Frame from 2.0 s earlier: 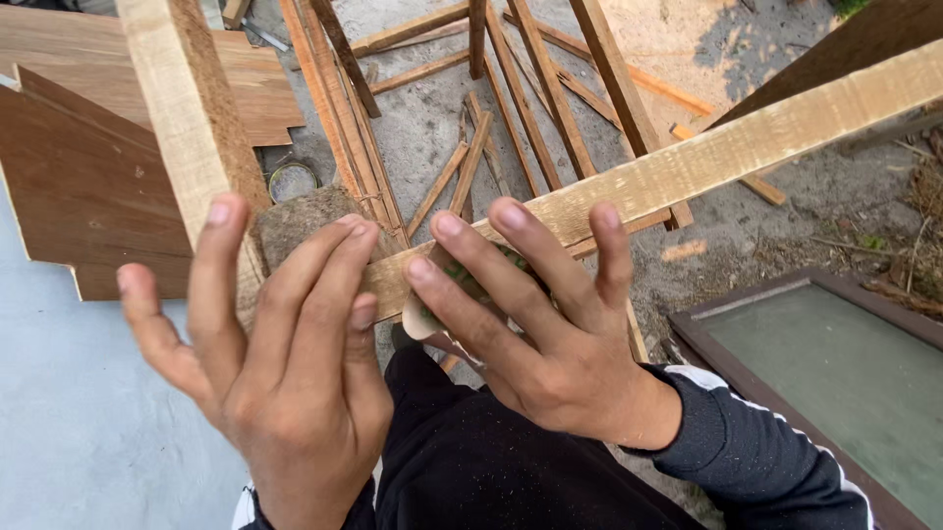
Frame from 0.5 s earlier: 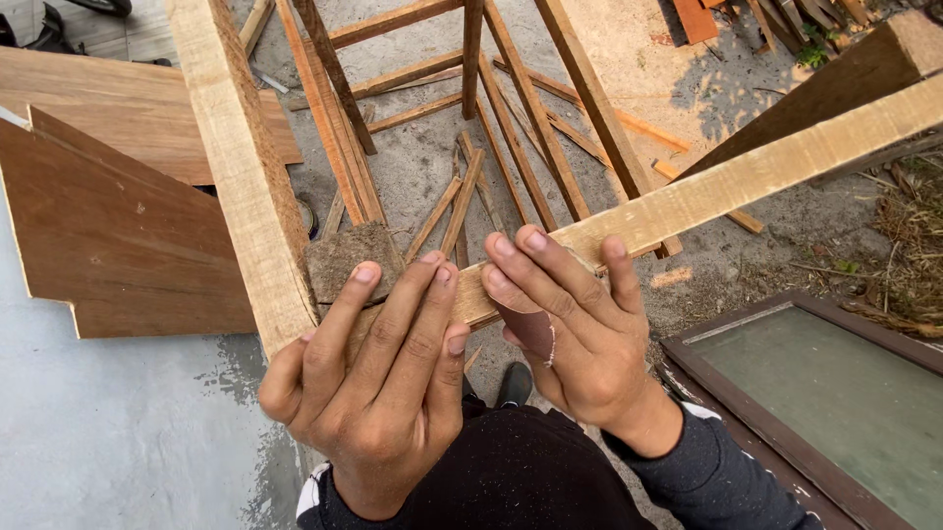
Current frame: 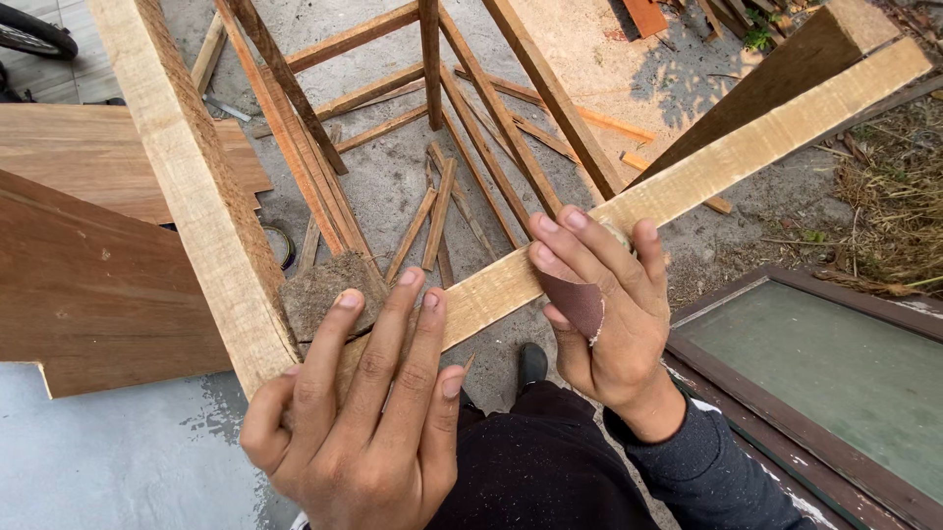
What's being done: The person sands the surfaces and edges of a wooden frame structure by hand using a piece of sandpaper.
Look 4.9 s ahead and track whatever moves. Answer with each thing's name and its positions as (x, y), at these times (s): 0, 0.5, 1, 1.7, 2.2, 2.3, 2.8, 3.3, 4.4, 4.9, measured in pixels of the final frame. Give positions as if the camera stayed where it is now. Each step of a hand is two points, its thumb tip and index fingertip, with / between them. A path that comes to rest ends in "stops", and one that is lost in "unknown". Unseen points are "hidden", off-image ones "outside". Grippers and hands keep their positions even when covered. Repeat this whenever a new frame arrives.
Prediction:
maroon sandpaper with green-printed backing: (586, 280) (673, 229) (734, 215) (800, 155) (884, 108) (876, 120) (869, 114) (829, 145) (683, 233) (641, 237)
left hand: (450, 365)/(426, 306) (610, 316)/(568, 246) (581, 296)/(554, 260) (559, 320)/(533, 277) (517, 350)/(467, 311) (533, 326)/(469, 299) (714, 234)/(668, 196) (718, 248)/(674, 196) (610, 303)/(578, 239) (582, 307)/(548, 256)
right hand: (562, 288)/(552, 243) (675, 225)/(660, 188) (705, 230)/(691, 192) (746, 191)/(726, 151) (858, 123)/(830, 104) (847, 133)/(828, 106) (844, 131)/(831, 111) (802, 197)/(773, 152) (651, 291)/(628, 217) (632, 269)/(612, 209)

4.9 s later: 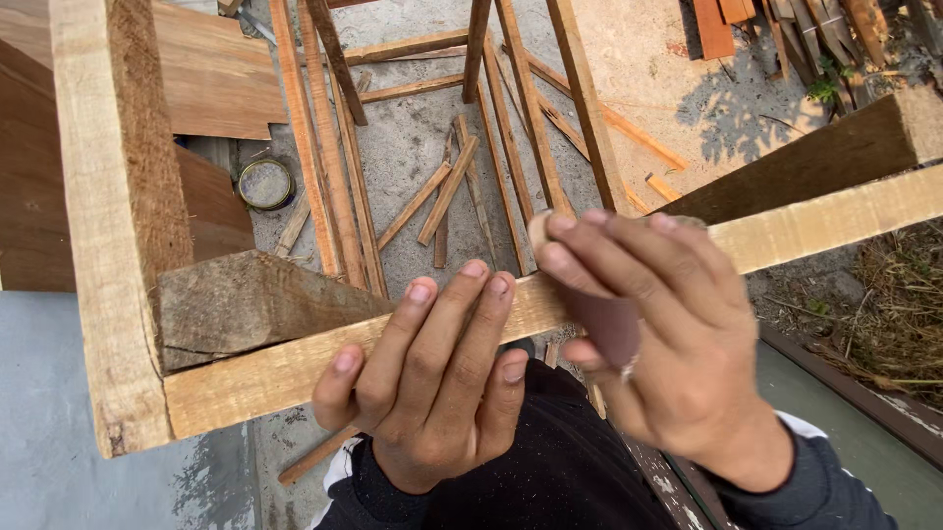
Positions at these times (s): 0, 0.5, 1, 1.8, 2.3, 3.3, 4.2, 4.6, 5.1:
maroon sandpaper with green-printed backing: (604, 294) (780, 252) (787, 272) (898, 230) (846, 249) (904, 245) (904, 253) (868, 256) (919, 235)
left hand: (513, 356)/(495, 284) (503, 358)/(476, 304) (655, 375)/(630, 296) (701, 370)/(695, 264) (712, 334)/(709, 265) (749, 362)/(735, 258) (784, 346)/(729, 261) (746, 341)/(696, 263) (651, 351)/(596, 263)
right hand: (583, 329)/(582, 252) (689, 327)/(726, 212) (735, 300)/(723, 220) (831, 260)/(808, 194) (799, 290)/(789, 219) (839, 288)/(832, 216) (841, 298)/(844, 229) (800, 298)/(804, 229) (803, 271)/(812, 202)

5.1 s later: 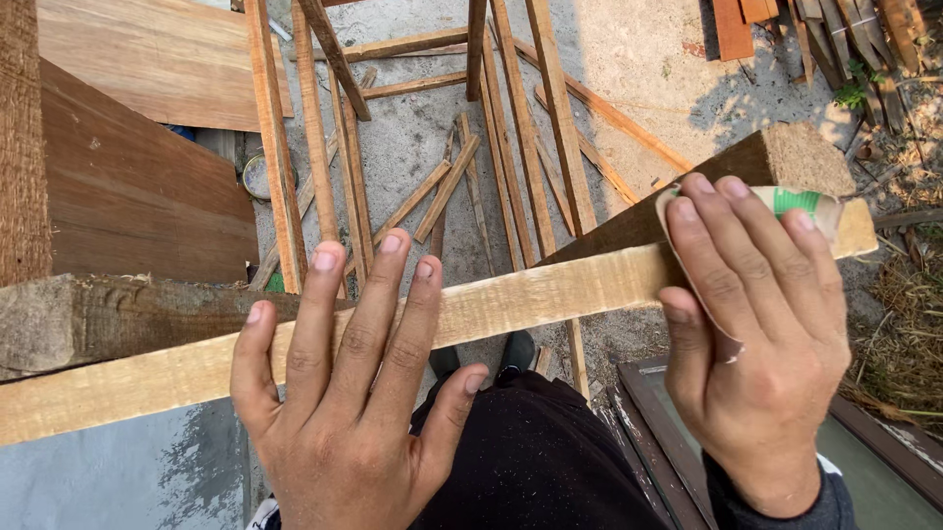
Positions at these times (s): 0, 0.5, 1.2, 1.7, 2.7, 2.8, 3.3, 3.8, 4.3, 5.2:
maroon sandpaper with green-printed backing: (737, 250) (571, 285) (498, 302) (683, 244) (554, 259) (559, 261) (487, 292) (555, 245) (538, 286) (554, 278)
left hand: (482, 367)/(430, 275) (466, 365)/(427, 282) (445, 372)/(422, 287) (458, 356)/(429, 291) (437, 396)/(412, 292) (437, 391)/(410, 292) (432, 399)/(407, 298) (436, 388)/(415, 299) (433, 388)/(413, 300) (440, 375)/(421, 295)
right hand: (629, 286)/(641, 213) (539, 322)/(547, 245) (465, 343)/(481, 261) (585, 299)/(592, 226) (499, 297)/(504, 231) (494, 298)/(505, 233) (455, 332)/(475, 256) (486, 305)/(506, 240) (509, 371)/(495, 289) (539, 370)/(519, 295)

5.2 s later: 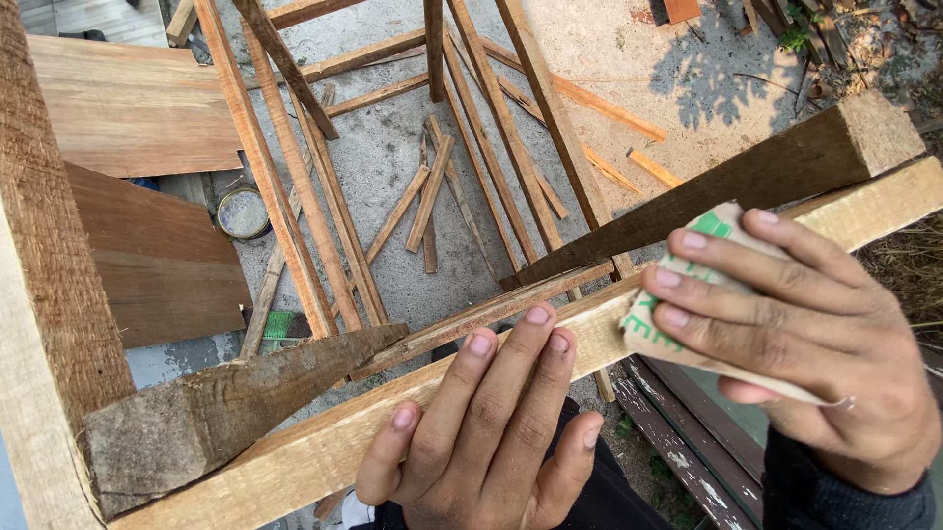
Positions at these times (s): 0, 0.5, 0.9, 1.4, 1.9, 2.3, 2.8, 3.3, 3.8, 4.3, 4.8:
maroon sandpaper with green-printed backing: (704, 299) (636, 344) (632, 339) (773, 270) (788, 266) (701, 312) (666, 308) (767, 270) (712, 297) (835, 256) (741, 291)
left hand: (595, 413)/(558, 335) (582, 426)/(539, 336) (585, 434)/(540, 338) (600, 429)/(541, 344) (660, 350)/(598, 287) (643, 356)/(602, 292) (632, 364)/(589, 296) (634, 375)/(595, 303) (662, 385)/(616, 287) (659, 388)/(627, 310) (659, 395)/(633, 316)
right hand: (711, 394)/(664, 320) (584, 423)/(579, 342) (606, 396)/(593, 314) (697, 308)/(704, 207) (715, 292)/(733, 199) (665, 321)/(649, 247) (641, 315)/(618, 242) (714, 287)/(675, 212) (713, 300)/(674, 225) (770, 304)/(716, 217) (752, 326)/(703, 241)

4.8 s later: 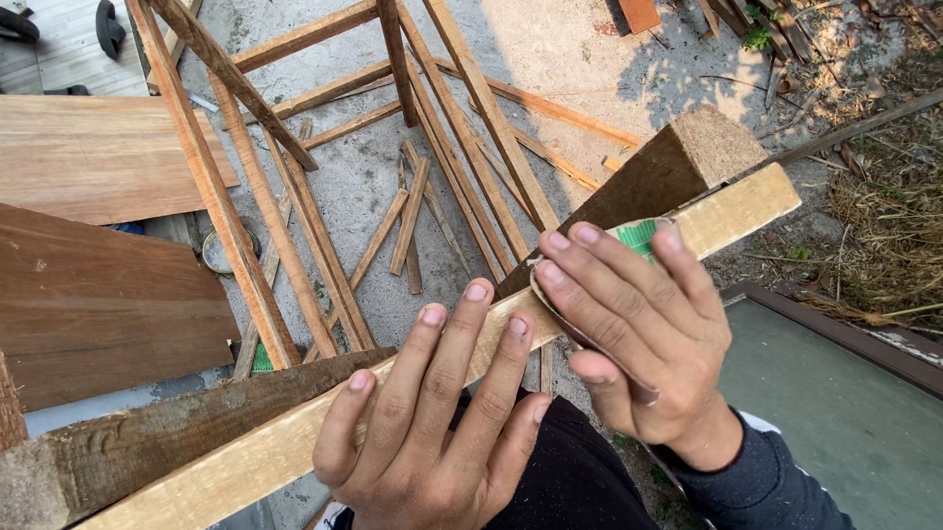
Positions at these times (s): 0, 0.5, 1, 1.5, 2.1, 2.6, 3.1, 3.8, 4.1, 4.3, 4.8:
maroon sandpaper with green-printed backing: (604, 287) (671, 260) (598, 295) (820, 226) (671, 287) (652, 302) (618, 301) (479, 376) (541, 354) (514, 332) (664, 295)
left hand: (546, 395)/(520, 319) (551, 403)/(521, 323) (549, 403)/(511, 322) (603, 410)/(536, 331) (567, 359)/(535, 299) (519, 350)/(518, 296) (498, 372)/(506, 318) (420, 450)/(384, 359) (471, 440)/(401, 354) (464, 429)/(407, 341) (488, 459)/(422, 369)
right hand: (604, 321)/(576, 240) (615, 319)/(592, 233) (598, 344)/(576, 248) (775, 281)/(732, 190) (628, 373)/(592, 282) (661, 330)/(618, 262) (664, 300)/(631, 242) (465, 427)/(445, 318) (470, 418)/(455, 313) (490, 392)/(476, 309) (641, 327)/(616, 233)

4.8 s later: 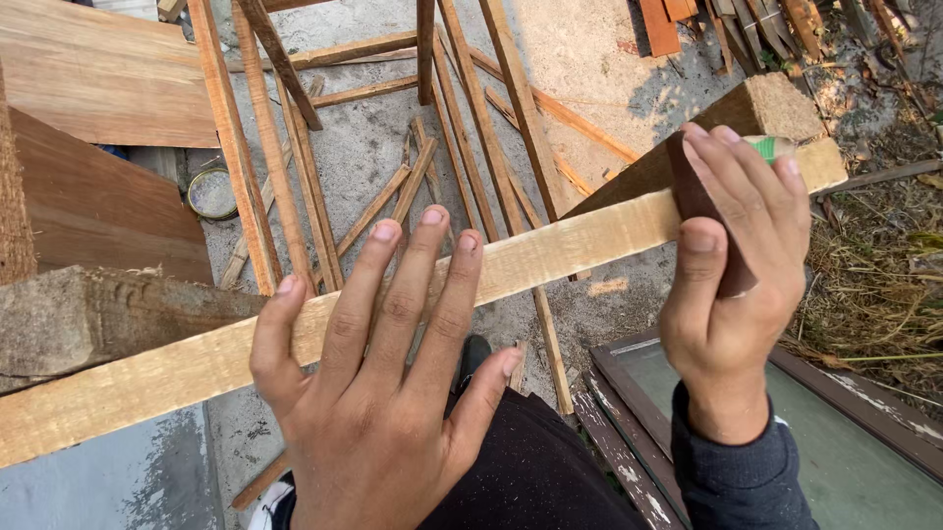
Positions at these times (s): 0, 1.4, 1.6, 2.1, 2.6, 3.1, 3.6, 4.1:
maroon sandpaper with green-printed backing: (722, 199) (728, 192) (684, 201) (735, 205) (711, 236) (727, 213) (705, 211) (728, 194)
left hand: (521, 358)/(470, 260) (621, 371)/(580, 249) (629, 381)/(588, 244) (645, 350)/(605, 247) (661, 328)/(616, 242) (662, 335)/(624, 256) (670, 339)/(615, 250) (656, 342)/(599, 239)
right hand: (701, 221)/(678, 146) (680, 225)/(665, 165) (645, 246)/(640, 185) (686, 272)/(676, 203) (681, 285)/(664, 223) (714, 267)/(680, 216) (686, 256)/(664, 203) (682, 257)/(663, 197)

